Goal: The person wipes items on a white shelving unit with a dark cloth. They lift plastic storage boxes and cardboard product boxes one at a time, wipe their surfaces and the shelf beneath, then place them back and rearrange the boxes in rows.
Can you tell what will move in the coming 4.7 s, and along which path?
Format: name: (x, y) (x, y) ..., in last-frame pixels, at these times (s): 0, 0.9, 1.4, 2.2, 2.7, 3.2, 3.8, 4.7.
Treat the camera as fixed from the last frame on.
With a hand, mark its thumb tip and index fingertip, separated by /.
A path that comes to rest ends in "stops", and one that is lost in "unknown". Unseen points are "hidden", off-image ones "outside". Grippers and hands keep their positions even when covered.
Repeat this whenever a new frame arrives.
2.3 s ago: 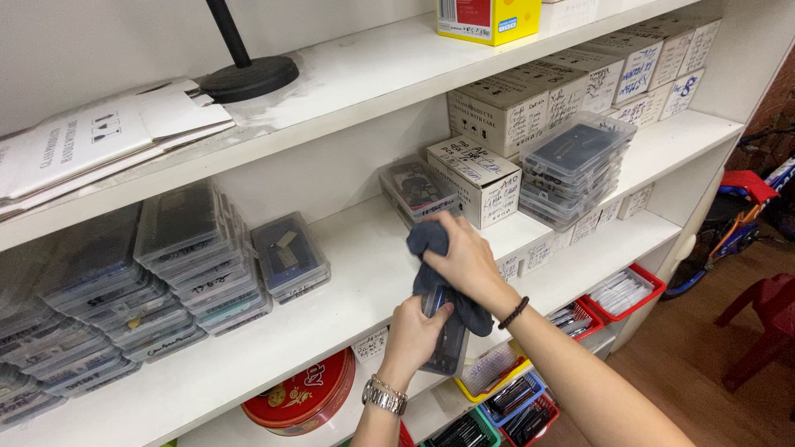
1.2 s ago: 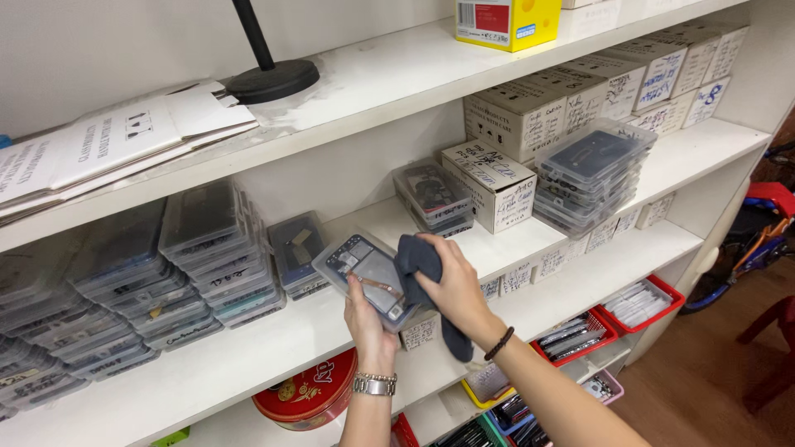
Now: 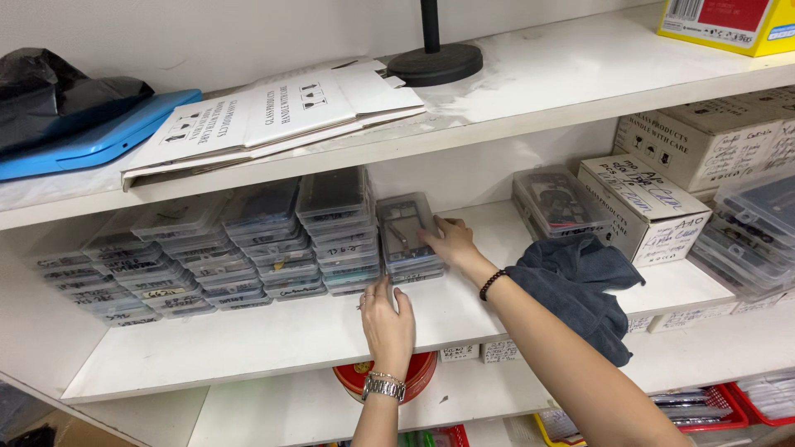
dark grey cloth: (574, 283) (564, 289) (495, 238) (688, 353) (619, 293) (572, 282) (568, 274) (517, 284)
clear plastic box with red phone frame: (558, 199) (558, 199) (558, 199) (546, 202) (538, 242) (545, 294) (561, 326) (495, 279)
left hand: (396, 290)/(386, 276) (419, 284)/(421, 278) (460, 288)/(455, 282) (542, 208)/(513, 218) (515, 260)/(514, 254) (509, 269)/(521, 264) (541, 297)/(533, 265) (480, 275)/(485, 264)
right hand: (425, 233)/(443, 217) (503, 296)/(519, 261) (447, 241)/(457, 208) (675, 322)/(696, 295) (611, 269)/(620, 239) (550, 271)/(568, 232) (527, 263)/(546, 229) (505, 280)/(520, 245)

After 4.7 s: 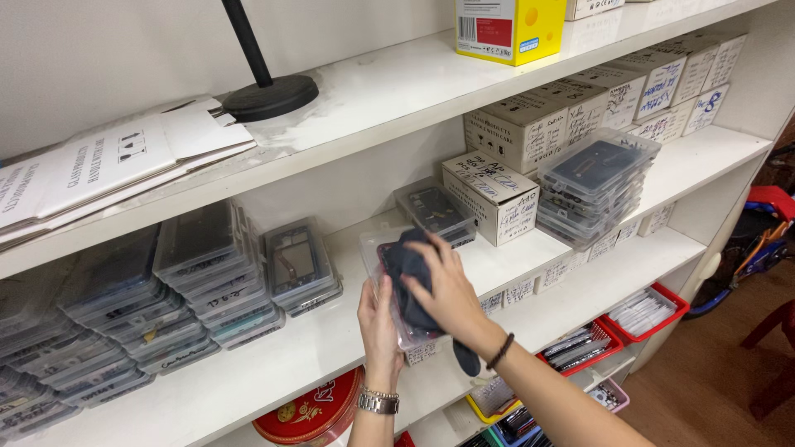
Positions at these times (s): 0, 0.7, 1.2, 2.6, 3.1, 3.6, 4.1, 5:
dark grey cloth: (416, 283) (434, 274) (424, 267) (453, 274) (517, 272) (422, 275) (403, 253) (434, 298)
clear plastic box with red phone frame: (397, 283) (399, 274) (359, 271) (292, 250) stops
clear plastic box with black and gold phone part: (434, 207) (434, 207) (434, 207) (434, 207) (430, 213) (406, 265) (432, 310) (378, 269)
left hand: (385, 283)/(390, 271) (377, 269)/(384, 264) (327, 271)/(312, 257) (412, 219)/(406, 220) (418, 226)/(415, 232) (371, 260)/(404, 255) (410, 282)/(410, 271) (364, 259)/(375, 267)
right hand: (408, 282)/(413, 246) (420, 251)/(428, 232) (406, 271)/(402, 223) (466, 298)/(456, 265) (508, 266)/(509, 237) (405, 288)/(407, 242) (394, 250)/(412, 216) (417, 297)/(433, 256)

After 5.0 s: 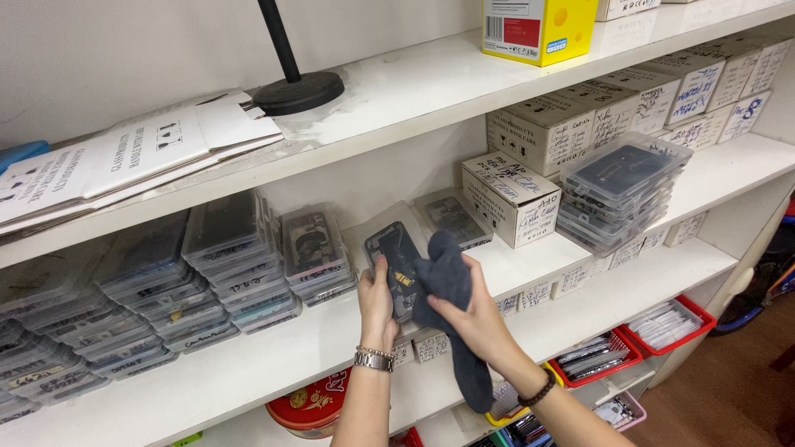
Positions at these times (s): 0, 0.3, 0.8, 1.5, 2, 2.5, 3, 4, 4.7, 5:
dark grey cloth: (447, 298) (455, 270) (471, 241) (471, 241) (468, 251) (473, 252) (473, 252) (505, 282) (476, 249) (461, 256)
clear plastic box with black and gold phone part: (393, 267) (401, 265) (368, 249) (308, 228) stops
clear plastic box with phone chassis and yellow part: (451, 219) (451, 219) (451, 219) (451, 219) (451, 219) (451, 219) (451, 219) (453, 217) (440, 294) (443, 299)
left hand: (379, 257)/(390, 265) (387, 258)/(393, 258) (347, 234)/(338, 235) (343, 280)/(317, 251) (330, 277)/(309, 250) (328, 288)/(329, 289) (365, 291)/(368, 292) (433, 217)/(431, 219) (433, 282)/(432, 276) (441, 285)/(434, 273)
right hand: (430, 296)/(449, 256) (438, 256)/(457, 228) (406, 250)/(408, 223) (347, 221)/(353, 214) (426, 274)/(432, 227) (341, 272)/(336, 277) (395, 248)/(404, 228) (494, 263)/(498, 232) (455, 215)/(466, 186) (443, 212)/(451, 201)

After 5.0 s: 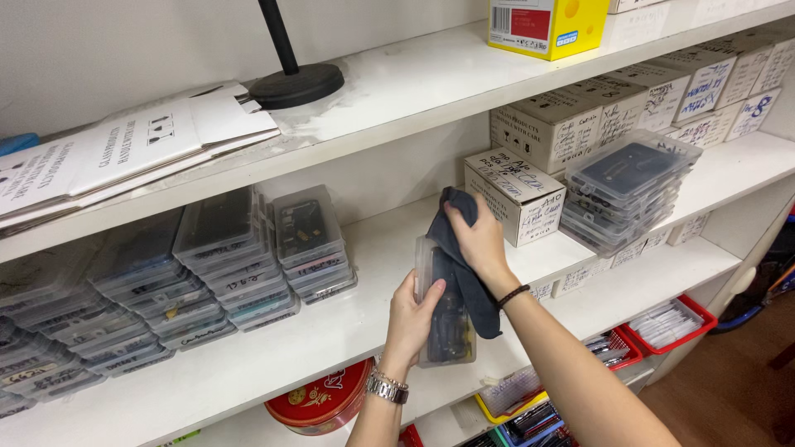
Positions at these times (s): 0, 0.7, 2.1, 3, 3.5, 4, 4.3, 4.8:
dark grey cloth: (462, 255) (471, 263) (441, 285) (438, 219) (531, 296) (471, 283) (463, 285) (487, 247)
clear plastic box with phone chassis and yellow part: (445, 304) (445, 306) (395, 303) (400, 305) (395, 300) (395, 297) (396, 305) (370, 243)
left hand: (441, 284)/(435, 271) (422, 283)/(418, 270) (369, 287)/(383, 283) (379, 290)/(383, 287) (371, 284)/(376, 276) (361, 279)/(386, 274) (379, 281)/(379, 273) (324, 246)/(324, 243)
right hand: (444, 209)/(452, 199) (477, 228)/(459, 238) (402, 319)/(388, 282) (421, 233)/(423, 206) (518, 301)/(508, 260) (432, 288)/(431, 249) (422, 292)/(417, 254) (401, 232)/(398, 216)

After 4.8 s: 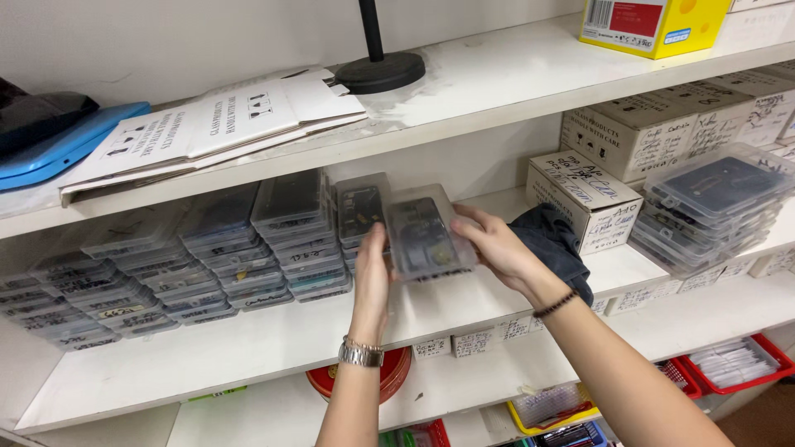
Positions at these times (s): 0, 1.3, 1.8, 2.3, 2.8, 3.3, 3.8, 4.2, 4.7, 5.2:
dark grey cloth: (549, 246) (549, 246) (549, 246) (549, 246) (546, 264) (477, 265) (455, 259) (469, 272) (497, 264) (496, 252)
clear plastic box with phone chassis and yellow part: (426, 232) (362, 202) stops
clear plastic box with dark blue phone back: (719, 183) (719, 183) (711, 188) (730, 174) (482, 260) (455, 263) (473, 309) (437, 258) (427, 270) (294, 229)
left hand: (378, 231)/(377, 228) (442, 251)/(416, 209) (630, 195)/(611, 169) (641, 186)/(630, 177) (458, 249)/(468, 252) (415, 248)/(442, 243) (455, 269)/(457, 269) (429, 254)/(435, 248) (406, 259)/(396, 254) (272, 269)/(255, 252)
right hand: (454, 226)/(452, 210) (441, 215)/(442, 195) (721, 212)/(751, 215) (729, 211)/(762, 191) (518, 269)/(527, 230) (451, 285)/(459, 251) (453, 223)/(468, 203) (463, 266)/(490, 229) (462, 235)/(477, 207) (326, 238)/(338, 201)

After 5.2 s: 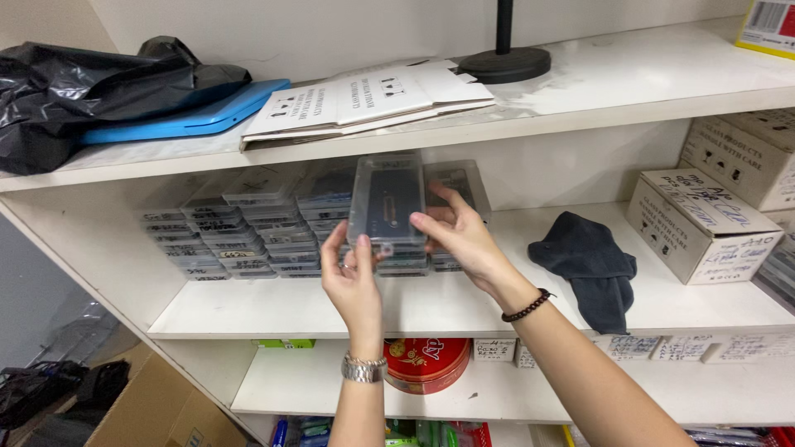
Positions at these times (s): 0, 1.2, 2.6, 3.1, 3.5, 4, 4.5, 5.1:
dark grey cloth: (586, 263) (586, 263) (586, 263) (588, 276) (572, 285) (549, 263) (592, 268) (582, 280)
clear plastic box with dark blue phone back: (390, 206) (325, 177) stops
clear plastic box with hollow dark phone frame: outside outside (739, 244) (540, 269) (532, 247) (538, 299) (540, 269) (470, 210)
left hand: (362, 241)/(348, 224) (500, 253)/(496, 225) (672, 229)/(688, 229) (510, 262)/(519, 249) (521, 253)/(530, 244) (535, 268)/(531, 252) (513, 261)/(520, 252) (448, 206)/(424, 190)
right hand: (413, 221)/(427, 190) (505, 222)/(505, 210) (748, 309)/(755, 277) (547, 284)/(550, 249) (558, 304)/(573, 264) (558, 281)/(540, 244) (592, 289)/(580, 255) (500, 252)/(499, 220)

